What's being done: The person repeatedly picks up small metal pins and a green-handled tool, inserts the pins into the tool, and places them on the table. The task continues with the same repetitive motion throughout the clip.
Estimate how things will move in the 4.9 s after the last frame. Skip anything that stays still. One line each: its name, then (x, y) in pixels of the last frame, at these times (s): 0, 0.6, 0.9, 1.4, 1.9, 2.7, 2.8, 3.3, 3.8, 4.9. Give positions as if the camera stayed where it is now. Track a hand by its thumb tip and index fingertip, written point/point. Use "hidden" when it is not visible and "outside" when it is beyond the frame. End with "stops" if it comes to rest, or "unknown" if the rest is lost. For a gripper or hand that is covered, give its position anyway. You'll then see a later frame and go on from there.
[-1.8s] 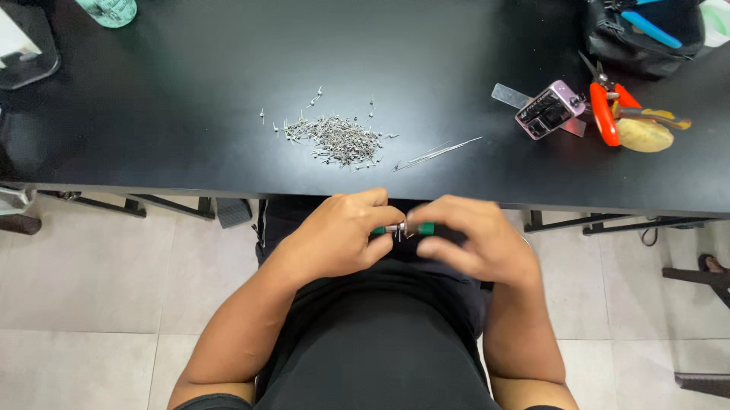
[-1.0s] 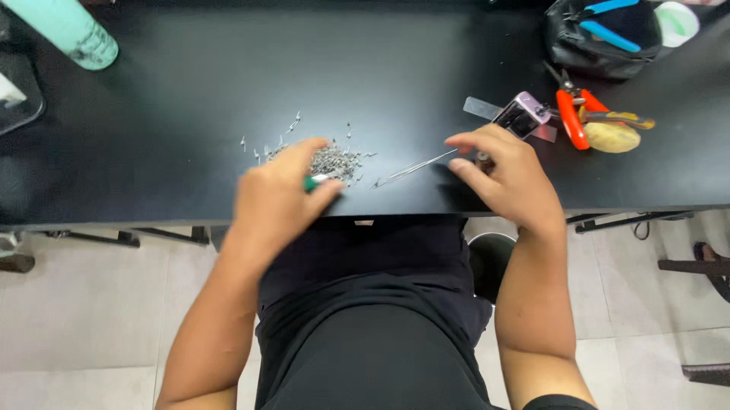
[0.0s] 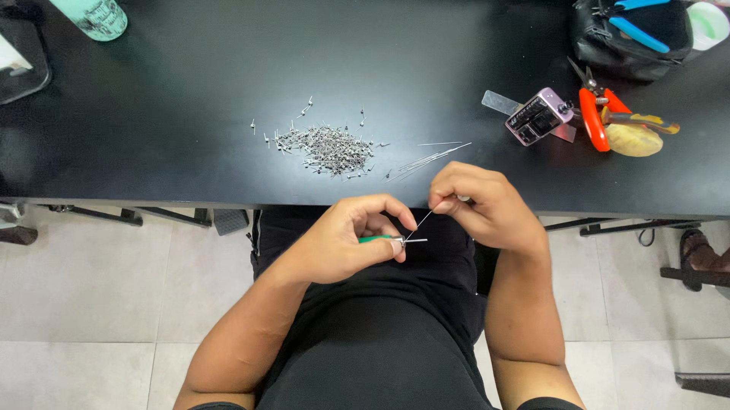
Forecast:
green-handled mandrel tool with thin metal tip: (382, 240) (377, 226) (376, 235) (378, 236) (377, 233) (380, 236) (381, 238) (316, 168) (318, 191) (386, 248)
green-handled winding tool with round metal head: hidden (434, 223) (413, 231) (412, 232) (414, 232) (415, 236) (414, 238) (489, 146) hidden hidden
thin metal pin: (420, 224) (394, 216) (396, 228) (393, 245) (395, 218) (400, 236) (399, 237) hidden hidden hidden
thin metal pin: hidden hidden hidden hidden hidden hidden hidden hidden (423, 161) (418, 232)
left hand: (399, 246)/(416, 228) (389, 239)/(395, 213) (388, 244)/(396, 222) (380, 236)/(388, 232) (376, 235)/(402, 197) (382, 238)/(409, 207) (383, 237)/(409, 207) (337, 167)/(331, 142) (345, 189)/(343, 159) (402, 256)/(415, 245)
right hand: (430, 201)/(434, 210) (430, 230)/(427, 214) (424, 236)/(418, 247) (417, 217)/(409, 220) (419, 231)/(414, 234) (419, 218)/(426, 252) (419, 217)/(426, 258) (468, 153)/(461, 123) (448, 147)/(450, 150) (424, 216)/(424, 219)

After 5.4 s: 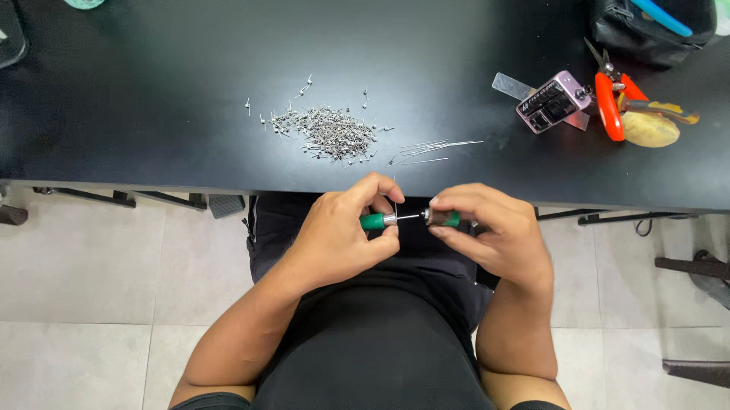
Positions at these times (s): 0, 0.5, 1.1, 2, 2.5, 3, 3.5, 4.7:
green-handled mandrel tool with thin metal tip: (379, 221) (379, 234) (381, 232) (382, 226) (368, 206) (296, 155) (377, 228) (377, 224)
green-handled winding tool with round metal head: (441, 218) (414, 234) (414, 232) (420, 224) (474, 193) hidden hidden (417, 222)
thin metal pin: (396, 206) (400, 229) (396, 246) (399, 227) hidden hidden hidden hidden
thin metal pin: hidden hidden hidden hidden hidden (420, 147) (416, 217) (396, 217)
left hand: (392, 234)/(398, 204) (390, 245)/(401, 224) (383, 233)/(394, 230) (387, 230)/(412, 206) (379, 224)/(390, 151) (323, 147)/(305, 115) (393, 237)/(411, 213) (388, 236)/(397, 213)
right hand: (432, 226)/(433, 206) (421, 241)/(422, 253) (421, 242)/(415, 232) (420, 223)/(415, 220) (459, 203)/(458, 173) (438, 143)/(444, 141) (426, 199)/(428, 200) (430, 227)/(421, 234)

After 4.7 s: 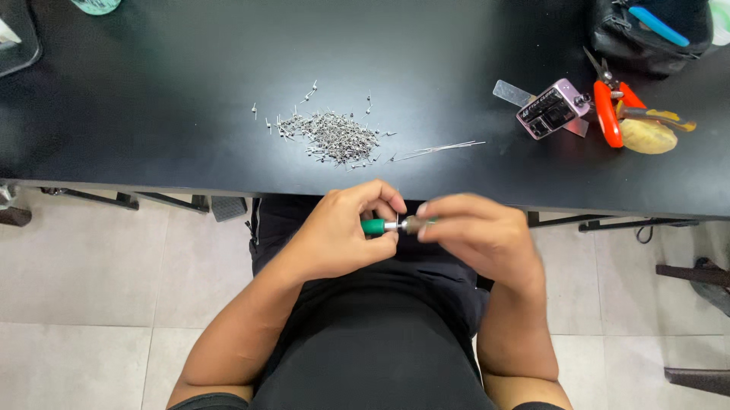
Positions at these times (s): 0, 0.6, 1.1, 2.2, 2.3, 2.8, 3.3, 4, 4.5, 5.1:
green-handled mandrel tool with thin metal tip: (379, 227) (381, 230) (382, 227) (331, 167) (309, 149) (326, 173) (350, 199) (393, 241) (385, 221) (385, 222)
green-handled winding tool with round metal head: (419, 224) (418, 231) (421, 227) (513, 168) hidden hidden hidden hidden (443, 220) (433, 221)
thin metal pin: (398, 220) (395, 244) (401, 236) hidden hidden hidden hidden hidden hidden hidden
thin metal pin: hidden hidden hidden hidden hidden (430, 150) (435, 152) (423, 234) (402, 197) (402, 202)
left hand: (390, 238)/(399, 216) (383, 231)/(391, 228) (386, 229)/(414, 212) (354, 171)/(349, 130) (337, 145)/(324, 119) (348, 169)/(348, 140) (381, 201)/(386, 179) (412, 251)/(429, 240) (398, 235)/(406, 208) (397, 231)/(405, 207)
right hand: (431, 230)/(422, 236) (419, 244)/(418, 229) (423, 231)/(420, 220) (481, 164)/(480, 142) (471, 159)/(470, 146) (460, 136)/(462, 137) (461, 137)/(464, 144) (420, 231)/(432, 227) (436, 225)/(437, 212) (436, 228)/(440, 222)

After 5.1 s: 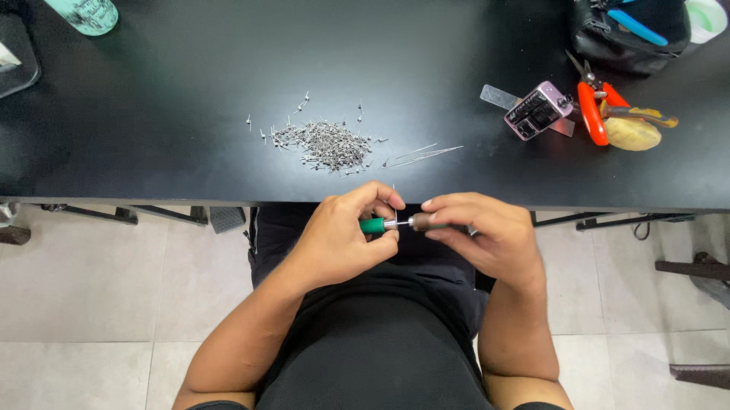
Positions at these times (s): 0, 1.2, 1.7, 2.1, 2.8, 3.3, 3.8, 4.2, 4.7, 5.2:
green-handled mandrel tool with thin metal tip: (379, 225) (379, 233) (384, 233) (377, 217) (321, 164) (381, 225) (368, 228) (373, 242) (371, 261) (367, 249)
green-handled winding tool with round metal head: (425, 222) (418, 233) (419, 233) (461, 203) hidden hidden (434, 216) (412, 239) (412, 257) (400, 248)
thin metal pin: (395, 205) (398, 243) (403, 233) hidden hidden hidden hidden hidden hidden hidden
thin metal pin: hidden hidden hidden hidden (420, 154) (416, 215) (386, 204) (393, 231) (390, 258) (381, 257)
left hand: (390, 234)/(398, 210) (386, 236)/(410, 218) (387, 234)/(414, 204) (389, 231)/(402, 169) (349, 158)/(346, 131) (396, 231)/(414, 207) (384, 236)/(390, 213) (387, 249)/(393, 226) (377, 264)/(394, 245) (369, 251)/(379, 244)
right hand: (428, 229)/(432, 224) (419, 238)/(413, 227) (425, 214)/(427, 252) (453, 212)/(448, 188) (437, 142)/(445, 145) (426, 196)/(430, 200) (434, 227)/(424, 193) (422, 244)/(417, 249) (413, 229)/(431, 275) (400, 255)/(395, 238)

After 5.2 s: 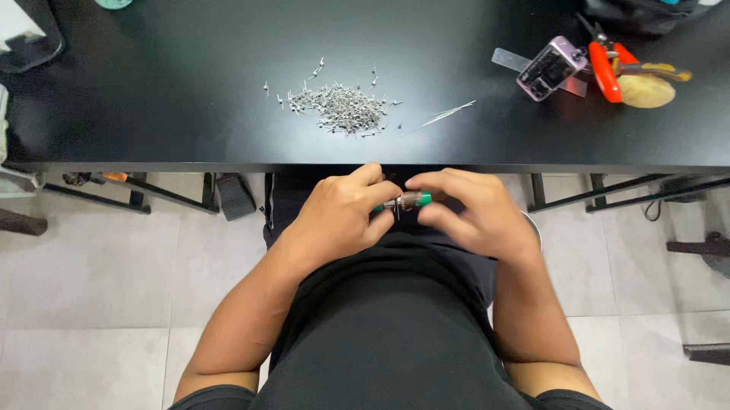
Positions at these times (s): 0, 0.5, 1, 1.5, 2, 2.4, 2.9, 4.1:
green-handled mandrel tool with thin metal tip: (384, 205) (390, 196) (402, 187) (327, 120) (366, 165) (398, 190) (392, 176) (394, 185)
green-handled winding tool with round metal head: (417, 199) (425, 190) (429, 188) (508, 108) (489, 109) (474, 133) (455, 166) (431, 183)
thin metal pin: (398, 211) (406, 197) (416, 187) hidden hidden hidden hidden hidden
thin metal pin: hidden hidden hidden hidden (434, 119) (426, 185) (408, 152) (414, 176)
left hand: (386, 207)/(395, 200) (393, 194)/(408, 189) (400, 184)/(428, 153) (350, 119)/(342, 91) (395, 163)/(402, 145) (417, 196)/(432, 180) (407, 183)/(411, 162) (394, 188)/(416, 150)
right hand: (418, 205)/(412, 190) (421, 196)/(415, 187) (433, 169)/(430, 203) (483, 110)/(477, 89) (456, 106)/(461, 111) (429, 169)/(434, 175) (451, 174)/(445, 155) (434, 178)/(422, 180)

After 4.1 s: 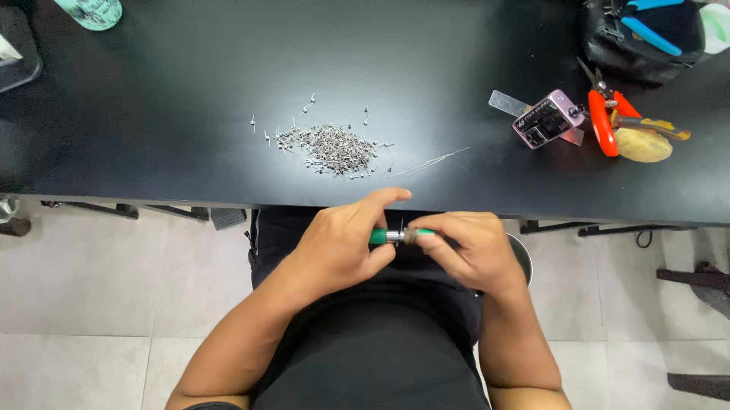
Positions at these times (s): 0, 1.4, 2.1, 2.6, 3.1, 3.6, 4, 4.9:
green-handled mandrel tool with thin metal tip: (382, 236) (370, 211) (362, 213) (387, 234) (389, 239) (385, 226) (384, 230) (390, 239)
green-handled winding tool with round metal head: (420, 236) (479, 192) hidden hidden hidden (446, 226) (435, 228) (426, 237)
thin metal pin: hidden hidden (426, 163) (423, 231) (424, 218) (404, 197) (404, 205) (408, 239)
left hand: (382, 237)/(406, 202) (385, 226)/(387, 155) (388, 216)/(392, 188) (410, 239)/(426, 220) (406, 249)/(418, 237) (400, 234)/(406, 215) (397, 239)/(405, 219) (393, 236)/(414, 227)
right hand: (423, 232)/(412, 231) (465, 206)/(463, 173) (449, 147)/(452, 153) (425, 230)/(427, 221) (435, 212)/(426, 184) (437, 233)/(434, 223) (441, 236)/(435, 244) (433, 214)/(432, 253)

